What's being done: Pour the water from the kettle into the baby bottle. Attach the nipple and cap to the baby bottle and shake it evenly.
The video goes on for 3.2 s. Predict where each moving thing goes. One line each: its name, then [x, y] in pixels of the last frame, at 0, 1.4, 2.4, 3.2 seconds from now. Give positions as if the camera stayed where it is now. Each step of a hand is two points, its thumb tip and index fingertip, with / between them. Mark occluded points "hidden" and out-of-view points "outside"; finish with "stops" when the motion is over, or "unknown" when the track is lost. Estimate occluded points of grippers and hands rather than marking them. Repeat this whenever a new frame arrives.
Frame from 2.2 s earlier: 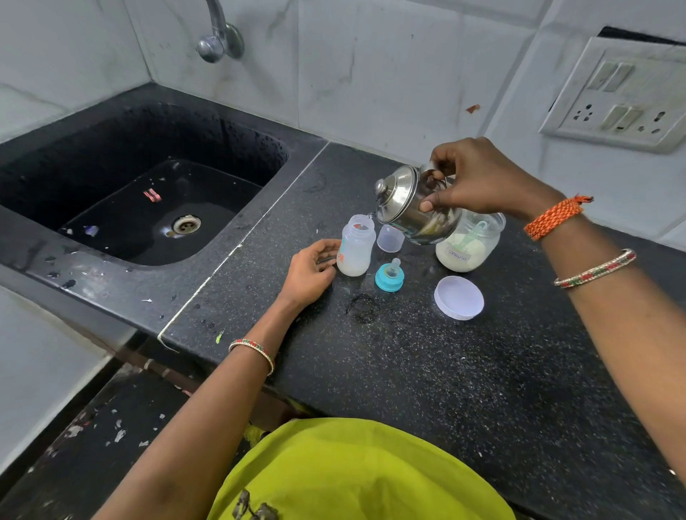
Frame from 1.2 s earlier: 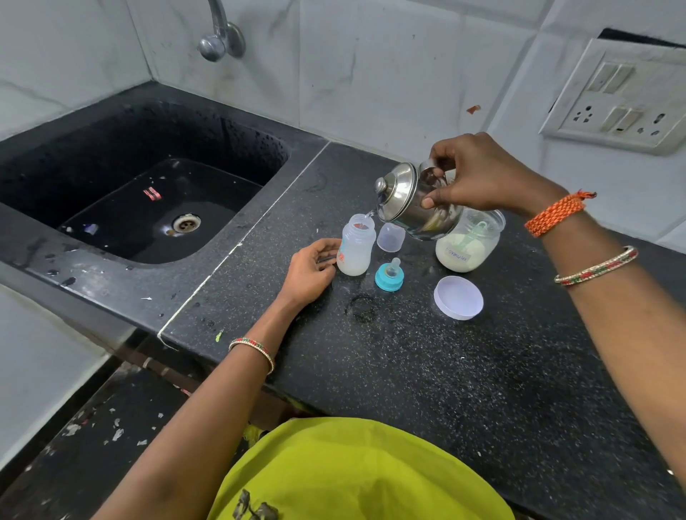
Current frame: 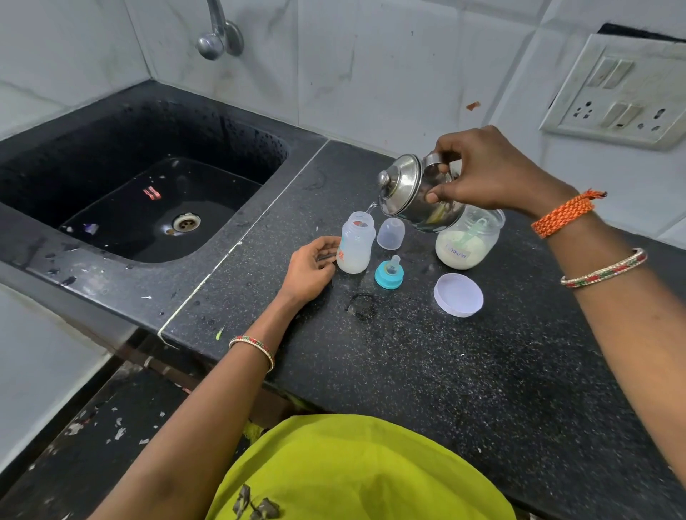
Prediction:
small steel kettle: [421, 195] [414, 153] [397, 141] [397, 141]
bottle nipple with teal ring: [389, 273] [389, 273] [389, 273] [361, 201]
left hand: [329, 269]/[341, 243] [393, 145]/[395, 147] [345, 219]/[351, 212] [359, 262]/[350, 232]
right hand: [424, 198]/[439, 175] [426, 163]/[440, 152] [387, 266]/[407, 246] [358, 213]/[351, 187]

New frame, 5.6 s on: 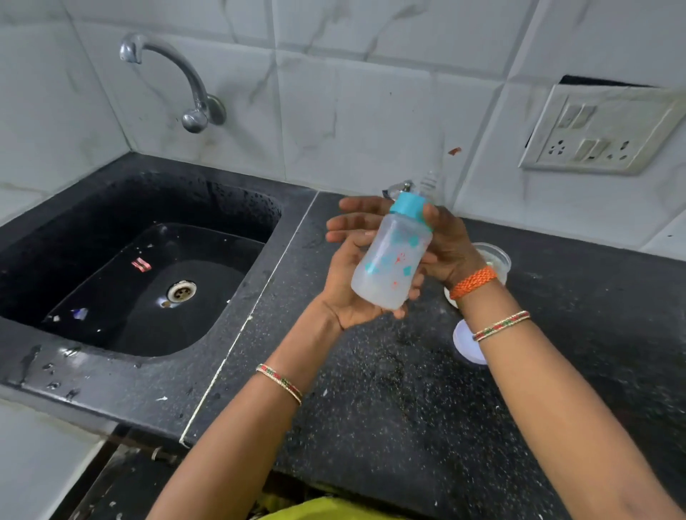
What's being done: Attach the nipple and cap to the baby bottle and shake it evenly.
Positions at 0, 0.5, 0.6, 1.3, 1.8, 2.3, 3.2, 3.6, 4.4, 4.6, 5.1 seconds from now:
translucent baby bottle: hidden [367, 273] [366, 274] [361, 296] [360, 301] [357, 301] [369, 303] [411, 256] [478, 268] [503, 233] [462, 255]
bottle nipple with teal ring: hidden [379, 220] [378, 231] [366, 273] [362, 278] [366, 279] [369, 281] [448, 229] [499, 218] [546, 185] [493, 218]
clear bottle cap: [397, 290] [397, 290] [397, 290] [400, 284] [372, 261] [369, 269] [370, 269] [466, 219] [520, 195] [582, 168] [511, 202]

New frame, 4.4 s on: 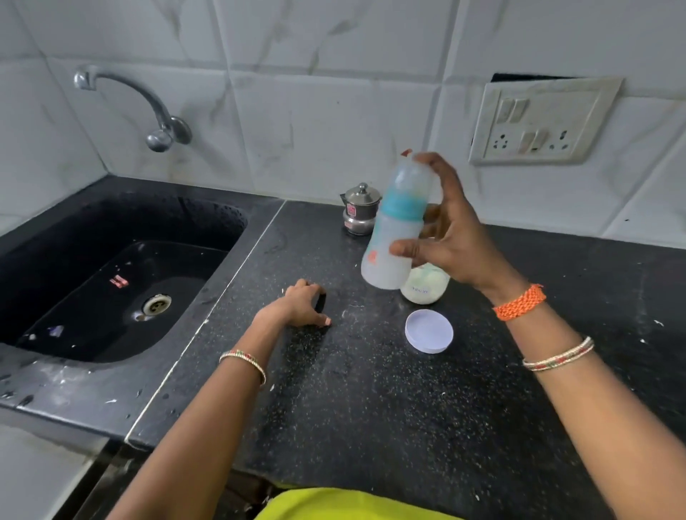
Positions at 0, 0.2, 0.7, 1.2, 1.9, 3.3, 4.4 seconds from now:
translucent baby bottle: [390, 252] [408, 217] [385, 244] [419, 211] [391, 205] [414, 188] [402, 208]
bottle nipple with teal ring: [404, 204] [440, 169] [410, 206] [471, 208] [438, 170] [461, 135] [441, 169]
clear bottle cap: [412, 179] [458, 149] [417, 188] [484, 207] [454, 159] [489, 104] [456, 152]
left hand: [329, 321]/[320, 295] [357, 252]/[372, 268] [369, 222]/[393, 230] [326, 307]/[315, 287] stops
right hand: [398, 228]/[438, 149] [416, 199]/[470, 132] [379, 241]/[435, 173] [431, 202]/[434, 193] [394, 201]/[404, 175] [423, 161]/[538, 96] [404, 193]/[427, 169]

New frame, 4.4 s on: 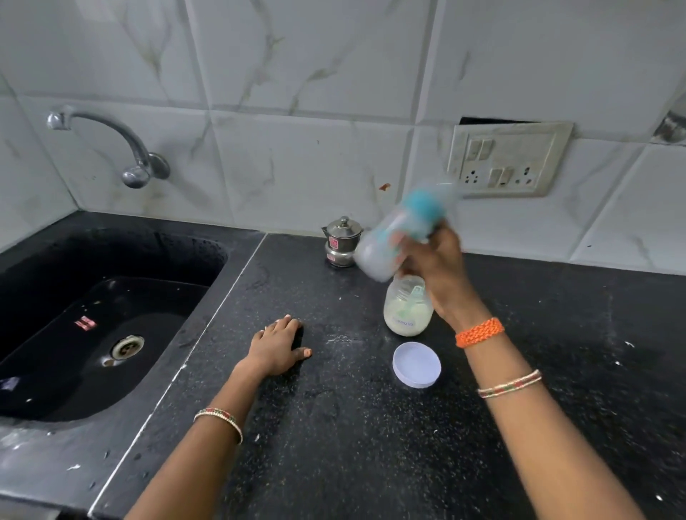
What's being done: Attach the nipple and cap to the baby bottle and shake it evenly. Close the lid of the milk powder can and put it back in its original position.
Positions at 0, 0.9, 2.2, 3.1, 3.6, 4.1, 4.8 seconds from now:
translucent baby bottle: [386, 247] [363, 215] [335, 297] [331, 305] stops
bottle nipple with teal ring: [421, 209] [387, 227] [350, 259] [330, 280] stops
clear bottle cap: [434, 194] [401, 233] [356, 243] [331, 269] stops
round lavender lid: [416, 365] [416, 365] [416, 365] [416, 365] [416, 365] [416, 365] [446, 314]
left hand: [310, 348]/[297, 318] [309, 347]/[296, 316] [308, 348]/[298, 319] [306, 349]/[297, 320] [311, 336]/[312, 323] [395, 333]/[385, 303] [406, 330]/[380, 287]
right hand: [387, 233]/[408, 210] [349, 234]/[388, 202] [337, 277]/[353, 226] [326, 282]/[322, 262] [412, 298]/[398, 294] [417, 327]/[409, 322] [426, 328]/[425, 290]

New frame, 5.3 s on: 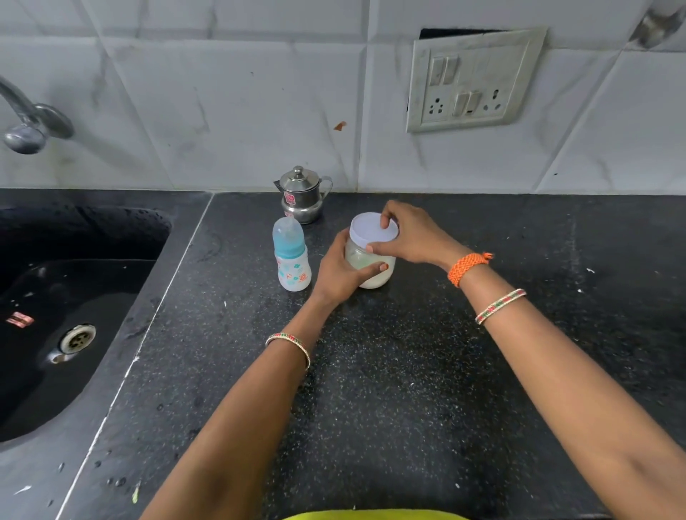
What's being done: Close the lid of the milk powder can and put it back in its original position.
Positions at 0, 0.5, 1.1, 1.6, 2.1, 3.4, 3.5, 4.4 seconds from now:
left hand: [386, 265]/[357, 230] [385, 264]/[356, 230] [385, 267]/[354, 233] [383, 266]/[352, 233] [383, 266]/[350, 235] [389, 284]/[349, 236] [383, 279]/[350, 242] [331, 303]/[338, 267]
right hand: [368, 248]/[383, 228] [364, 248]/[365, 218] [386, 247]/[347, 227] [371, 247]/[344, 218] [342, 222]/[363, 185] [353, 248]/[353, 222] [347, 245]/[353, 218] [351, 291]/[384, 255]

